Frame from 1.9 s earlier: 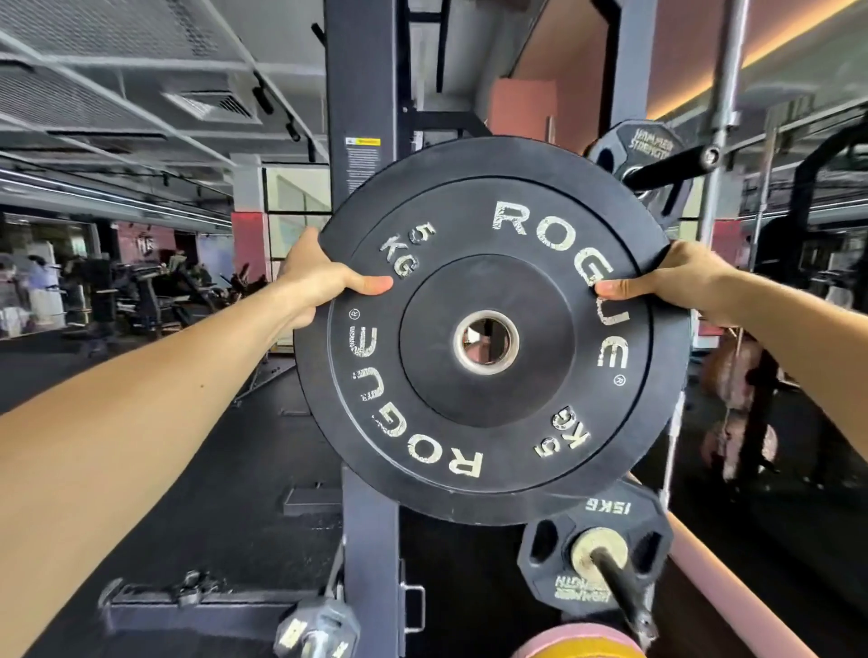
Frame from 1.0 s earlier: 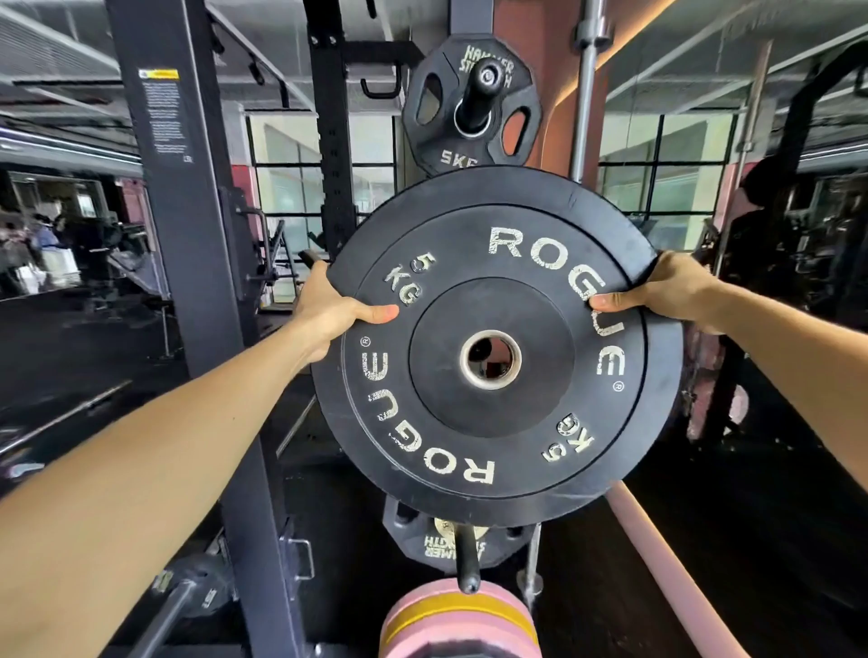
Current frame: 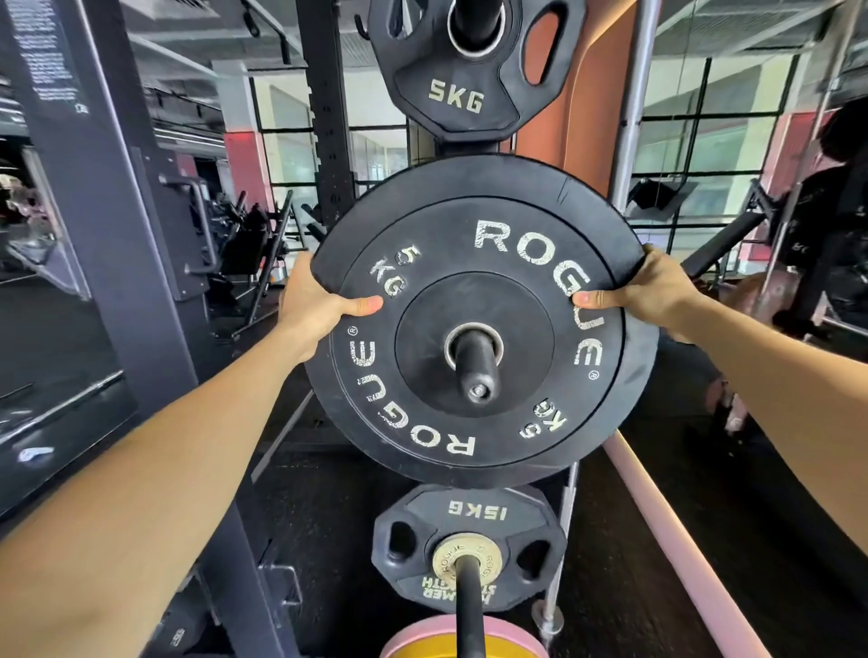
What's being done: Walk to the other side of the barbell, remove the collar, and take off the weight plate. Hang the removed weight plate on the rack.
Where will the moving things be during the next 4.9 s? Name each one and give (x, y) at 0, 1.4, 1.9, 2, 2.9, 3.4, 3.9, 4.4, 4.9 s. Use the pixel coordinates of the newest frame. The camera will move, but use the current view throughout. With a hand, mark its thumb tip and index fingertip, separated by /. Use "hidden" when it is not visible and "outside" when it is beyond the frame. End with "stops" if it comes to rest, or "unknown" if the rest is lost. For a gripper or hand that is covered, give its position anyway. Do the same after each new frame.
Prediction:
large black Rogue 5 kg bumper plate: (475, 341) (521, 311) stops
small black Hammer Strength 2.5 kg plate: (178, 625) (178, 625) (178, 625) (178, 625) (178, 625) (178, 625) (178, 625) (178, 625) (165, 608)
left hand: (384, 304)/(338, 267) (208, 282)/(197, 268) outside outside outside outside outside outside/(71, 627) (115, 640)/(127, 604)
right hand: (573, 305)/(599, 263) (414, 273)/(447, 247) (5, 314)/(94, 282) outside/(23, 302) (50, 422)/(112, 388) (74, 655)/(128, 605) outside (142, 637)/(173, 603) (181, 601)/(196, 594)

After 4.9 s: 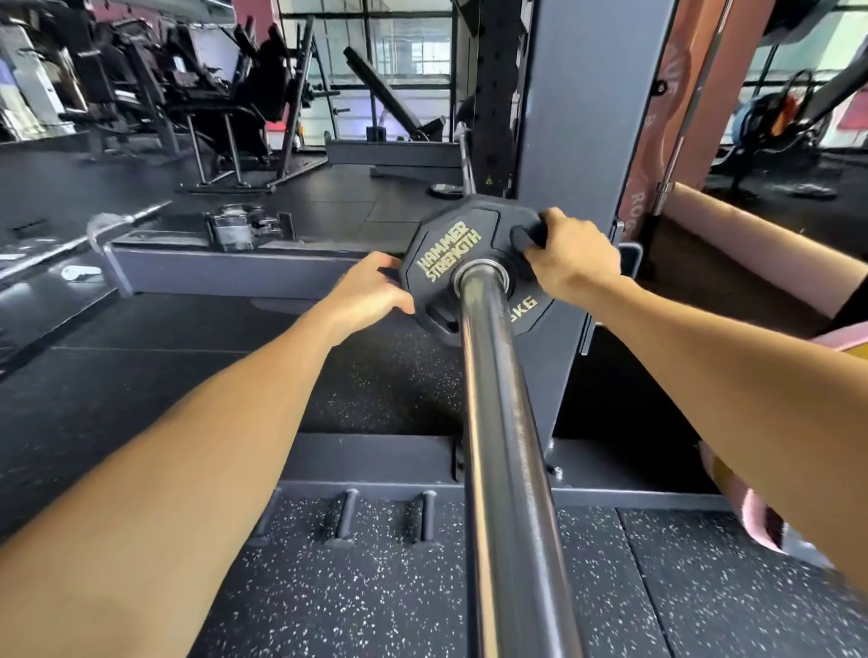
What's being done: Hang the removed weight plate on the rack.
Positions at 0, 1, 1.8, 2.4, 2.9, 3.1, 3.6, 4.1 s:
small black Hammer Strength 2.5 kg plate: (480, 273) (496, 388) outside outside hidden hidden hidden hidden
left hand: (417, 308)/(407, 272) (389, 385)/(400, 339) outside unknown
right hand: (532, 243)/(546, 242) (602, 389)/(608, 403) unknown

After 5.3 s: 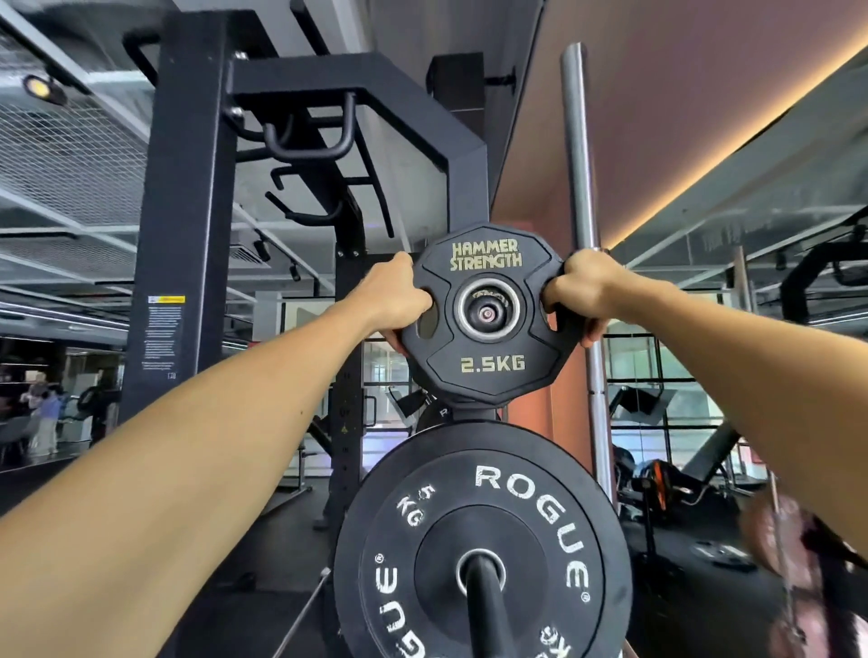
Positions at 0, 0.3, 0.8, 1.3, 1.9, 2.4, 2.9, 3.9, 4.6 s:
large black Rogue 5 kg bumper plate: (480, 566) (480, 566) (480, 566) (480, 566) (481, 562) (482, 563) (487, 582) outside outside
small black Hammer Strength 2.5 kg plate: (487, 312) (484, 323) (477, 333) (477, 333) (476, 343) stops
left hand: (423, 299)/(419, 286) (427, 310)/(417, 291) (428, 318)/(418, 307) (428, 327)/(416, 305) (419, 539)/(362, 470) (409, 535)/(359, 507) (403, 558)/(347, 527) (300, 637)/(250, 569) outside
right hand: (551, 304)/(568, 322) (532, 305)/(549, 301) (518, 316)/(535, 309) (525, 330)/(527, 318) (542, 544)/(590, 477) (545, 532)/(588, 495) (561, 559)/(583, 515) outside/(576, 593) outside

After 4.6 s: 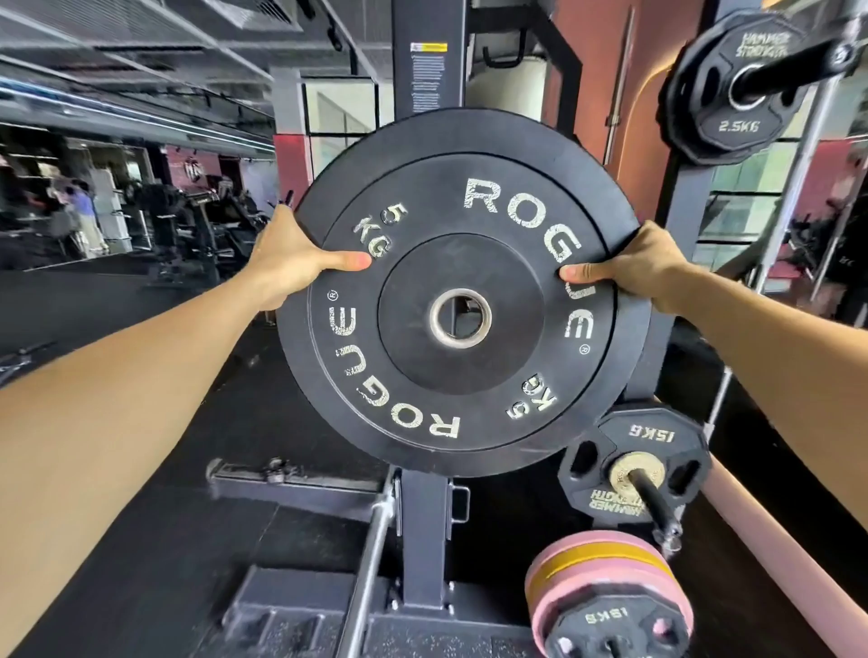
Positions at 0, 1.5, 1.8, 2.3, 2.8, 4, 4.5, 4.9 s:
large black Rogue 5 kg bumper plate: (461, 313) (339, 561) (321, 604) outside outside (370, 598) (384, 537) (393, 499)
left hand: (376, 258)/(322, 224) (253, 567)/(239, 536) (216, 624)/(199, 589) outside/(210, 635) outside/(237, 653) (279, 634)/(256, 599) (310, 556)/(290, 527) (327, 514)/(309, 492)
right hand: (560, 274)/(598, 243) (386, 603)/(421, 549) outside/(411, 611) outside outside (390, 657)/(431, 602) (402, 576)/(437, 539) (410, 533)/(438, 500)

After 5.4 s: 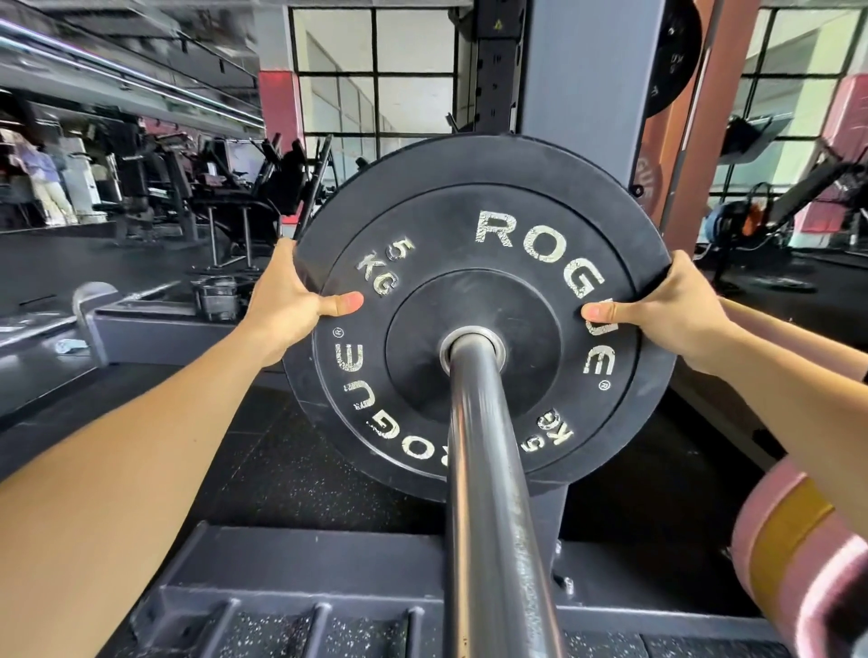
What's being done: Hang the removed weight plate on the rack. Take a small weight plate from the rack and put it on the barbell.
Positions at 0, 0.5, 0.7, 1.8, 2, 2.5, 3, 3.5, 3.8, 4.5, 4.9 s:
large black Rogue 5 kg bumper plate: (473, 343) (470, 346) (449, 350) stops
left hand: (362, 300)/(323, 255) (356, 310)/(299, 258) (380, 299)/(349, 238) unknown
right hand: (580, 316)/(618, 272) (602, 350)/(662, 276) (630, 307)/(661, 254) unknown

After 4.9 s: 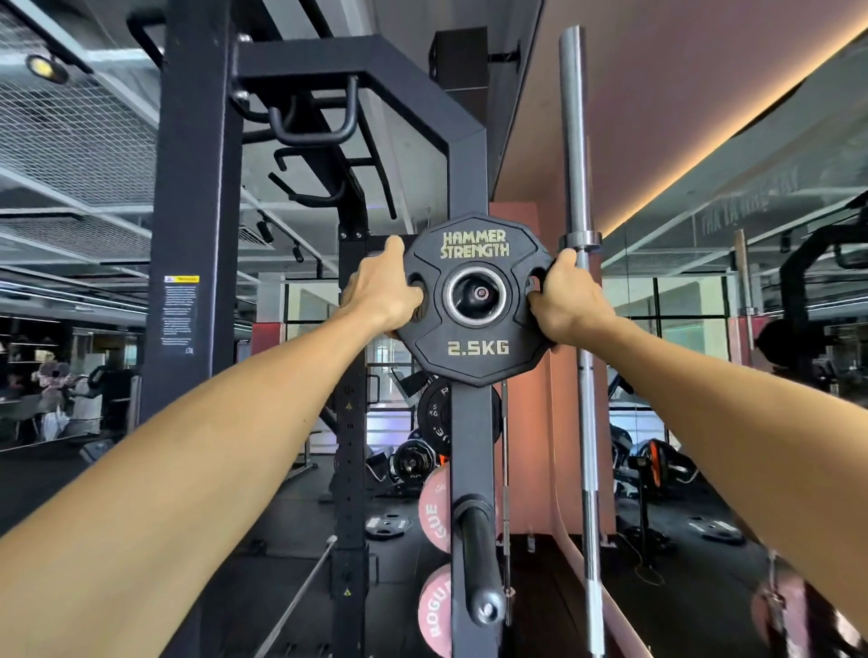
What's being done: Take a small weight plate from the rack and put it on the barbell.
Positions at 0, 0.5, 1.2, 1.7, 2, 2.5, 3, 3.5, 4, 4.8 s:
small black Hammer Strength 2.5 kg plate: (476, 297) (283, 307) (28, 361) (48, 396) outside outside outside outside outside outside
left hand: (408, 292)/(398, 267) (177, 288)/(157, 266) outside outside outside outside outside outside outside outside
right hand: (540, 294)/(551, 279) (339, 299)/(360, 288) (32, 355)/(61, 346) (55, 396)/(76, 387) outside/(22, 501) outside outside outside outside outside

